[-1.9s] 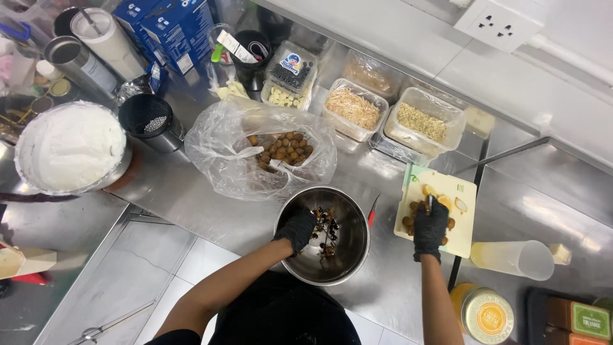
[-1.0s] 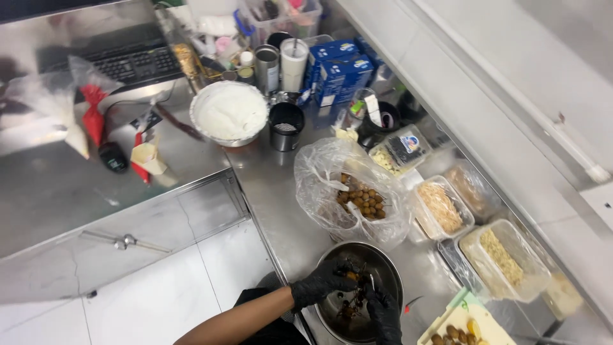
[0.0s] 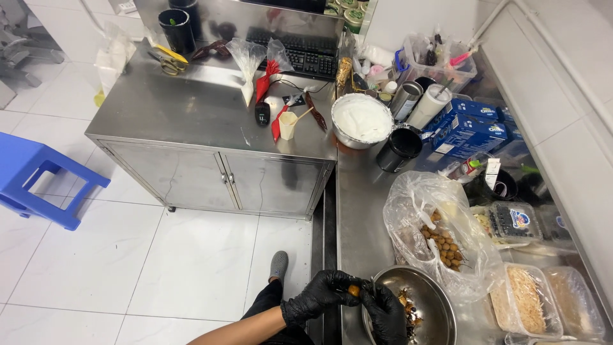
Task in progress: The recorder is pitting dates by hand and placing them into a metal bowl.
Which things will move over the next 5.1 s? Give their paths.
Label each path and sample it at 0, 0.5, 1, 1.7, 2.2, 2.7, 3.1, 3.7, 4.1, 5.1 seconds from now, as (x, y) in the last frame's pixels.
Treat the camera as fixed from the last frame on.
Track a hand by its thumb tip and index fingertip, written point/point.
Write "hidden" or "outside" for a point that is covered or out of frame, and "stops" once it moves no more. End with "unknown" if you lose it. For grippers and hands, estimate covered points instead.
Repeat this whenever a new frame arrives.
thin metal pitting tool with wooden handle: (374, 287) hidden hidden (364, 293) (371, 316) outside outside outside outside outside
small round brown fruit: (353, 289) (355, 284) (357, 279) (357, 278) (374, 299) (441, 321) (462, 342) outside outside outside
left hand: (353, 300)/(360, 286) (364, 290)/(365, 279) (355, 288)/(361, 271) (356, 294)/(366, 265) (374, 310)/(384, 293) (434, 335)/(446, 316) (457, 336)/(472, 338) outside outside/(456, 341) outside
right hand: (364, 296)/(363, 287) (381, 309)/(387, 301) (396, 316)/(402, 305) (369, 317)/(365, 285) (366, 336)/(373, 311) outside outside outside outside outside

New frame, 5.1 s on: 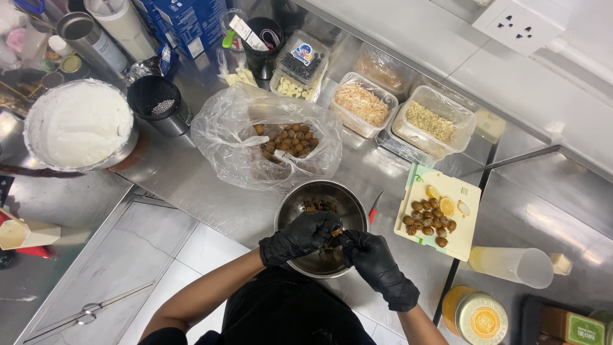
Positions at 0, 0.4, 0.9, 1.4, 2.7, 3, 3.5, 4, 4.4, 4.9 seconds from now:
thin metal pitting tool with wooden handle: (345, 233) (343, 237) (367, 244) (343, 237) (374, 219) (349, 233) (344, 235) (344, 247) (335, 230) (327, 233)
small round brown fruit: (336, 232) (336, 230) (335, 225) (329, 215) hidden hidden hidden hidden hidden hidden
small round brown fruit: hidden hidden hidden hidden hidden hidden (335, 223) (334, 233) (331, 220) (327, 204)
left hand: (336, 228)/(337, 230) (334, 240)/(345, 226) (337, 240)/(344, 222) (325, 214)/(331, 207) (316, 218)/(317, 215) (311, 221)/(314, 222) (333, 230)/(340, 216) (329, 241)/(343, 225) (328, 239)/(336, 219) (325, 214)/(329, 195)
right hand: (341, 242)/(337, 239) (348, 250)/(342, 242) (345, 247)/(343, 230) (346, 238)/(351, 216) (373, 228)/(374, 217) (347, 241)/(347, 231) (348, 243)/(342, 235) (345, 256)/(341, 244) (331, 243)/(328, 234) (333, 241)/(329, 235)

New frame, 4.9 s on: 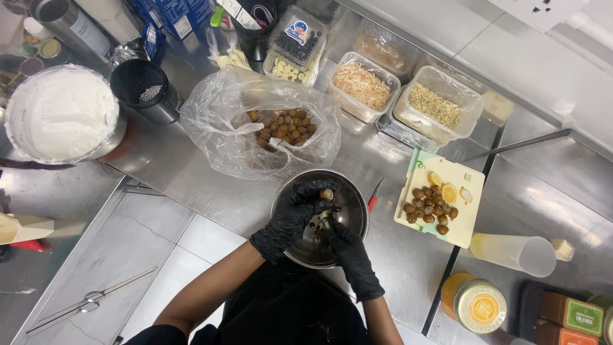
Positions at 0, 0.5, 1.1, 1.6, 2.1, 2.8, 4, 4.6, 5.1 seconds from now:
thin metal pitting tool with wooden handle: (327, 223) (343, 221) (341, 231) (348, 230) (343, 235) (335, 221) (451, 217) (448, 221) (350, 224)
small round brown fruit: (327, 195) (337, 213) (338, 225) (342, 224) (334, 229) (329, 212) (444, 213) hidden hidden
left hand: (324, 205)/(328, 185) (332, 219)/(341, 203) (332, 230)/(343, 217) (336, 237)/(348, 217) (331, 238)/(340, 224) (327, 219)/(332, 206) (330, 245)/(335, 234) (339, 216)/(340, 203) (343, 229)/(350, 205)
right hand: (333, 232)/(329, 225) (351, 233)/(342, 234) (343, 243)/(337, 238) (351, 238)/(345, 240) (349, 245)/(345, 232) (332, 238)/(335, 221) (438, 214)/(449, 211) (440, 221)/(445, 215) (353, 237)/(348, 221)

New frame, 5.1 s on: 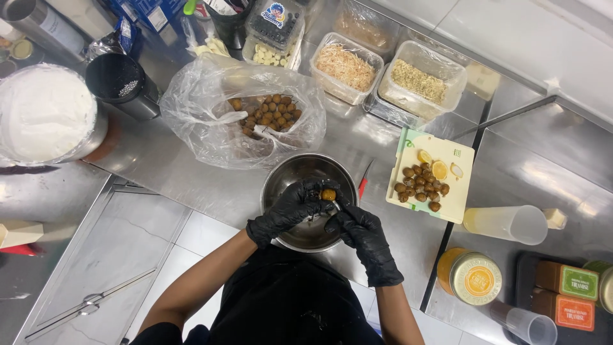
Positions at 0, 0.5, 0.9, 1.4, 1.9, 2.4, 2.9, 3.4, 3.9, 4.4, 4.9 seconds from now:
thin metal pitting tool with wooden handle: (338, 206) (342, 205) (335, 212) (330, 206) (335, 223) (330, 206) (336, 236) (338, 222) (353, 234) (339, 217) (335, 221)
small round brown fruit: (329, 195) (328, 194) (325, 203) (321, 202) (312, 180) (323, 196) (323, 200) (329, 209) (331, 209) (329, 212) (322, 217)
left hand: (331, 210)/(337, 187) (321, 204)/(331, 186) (323, 215)/(330, 195) (316, 208)/(323, 191) (308, 185)/(314, 169) (318, 202)/(326, 187) (317, 208)/(322, 190) (318, 215)/(328, 199) (324, 221)/(336, 201) (323, 221)/(332, 205) (319, 229)/(326, 214)
right hand: (342, 219)/(336, 203) (349, 219)/(343, 201) (346, 233)/(335, 207) (327, 218)/(325, 204) (331, 216)/(331, 208) (337, 215)/(329, 219) (334, 214)/(321, 222) (333, 218)/(324, 228) (346, 217)/(336, 222) (344, 235)/(332, 220) (340, 225)/(335, 216)

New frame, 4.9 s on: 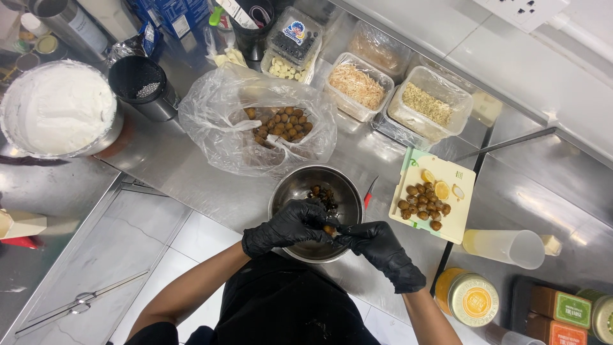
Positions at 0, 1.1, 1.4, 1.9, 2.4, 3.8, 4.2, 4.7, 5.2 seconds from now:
thin metal pitting tool with wooden handle: (342, 235) (339, 233) (331, 236) (327, 229) (322, 223) (328, 154) (324, 155) (310, 180) (335, 213)
small round brown fruit: (329, 230) (301, 200) (301, 200) (301, 200) (301, 200) (301, 200) (301, 200) (301, 200) hidden
small round brown fruit: hidden hidden hidden (283, 134) (269, 124) (304, 153) (285, 145) (292, 167) (320, 204)
small round brown fruit: hidden hidden hidden hidden hidden hidden (324, 124) (312, 134) (312, 134)
left hand: (327, 242)/(335, 228) (287, 135)/(283, 127) (293, 146)/(283, 126) (291, 142)/(285, 127) (265, 121)/(267, 114) (301, 156)/(308, 144) (279, 146)/(289, 131) (290, 175)/(293, 152) (320, 216)/(327, 193)
right hand: (346, 239)/(342, 230) (343, 240)/(336, 233) (334, 242)/(325, 235) (331, 238)/(325, 232) (328, 233)/(321, 228) (317, 159)/(317, 150) (323, 121)/(319, 116) (313, 197)/(307, 169) (335, 223)/(329, 209)

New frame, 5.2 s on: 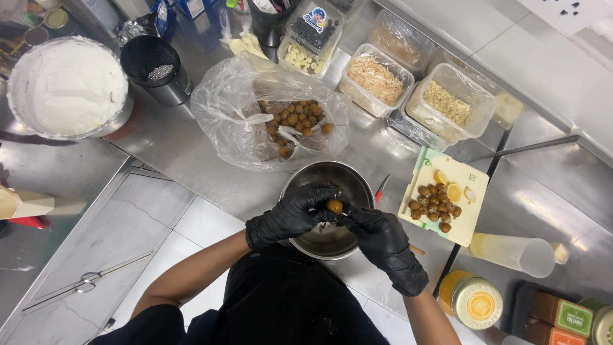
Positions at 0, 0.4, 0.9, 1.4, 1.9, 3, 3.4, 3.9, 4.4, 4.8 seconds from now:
thin metal pitting tool with wooden handle: (349, 216) (351, 206) (348, 226) (352, 223) (351, 224) (364, 226) (352, 228) (351, 232) (363, 236) (363, 236)
small round brown fruit: (334, 206) (340, 205) (336, 199) (343, 213) (343, 214) (354, 217) (347, 220) (342, 232) (335, 219) (336, 221)
left hand: (333, 218)/(343, 195) (343, 216)/(345, 191) (327, 201)/(337, 190) (336, 217)/(347, 203) (338, 222)/(347, 204) (356, 228)/(363, 208) (343, 228)/(352, 215) (342, 244)/(351, 225) (335, 229)/(341, 212) (339, 231)/(343, 212)
right hand: (348, 226)/(343, 211) (351, 219)/(352, 206) (344, 235)/(345, 223) (358, 232)/(348, 231) (349, 236)/(342, 228) (364, 232)/(357, 237) (356, 246)/(349, 230) (352, 237)/(348, 232) (342, 235)/(341, 223) (341, 234)/(341, 225)

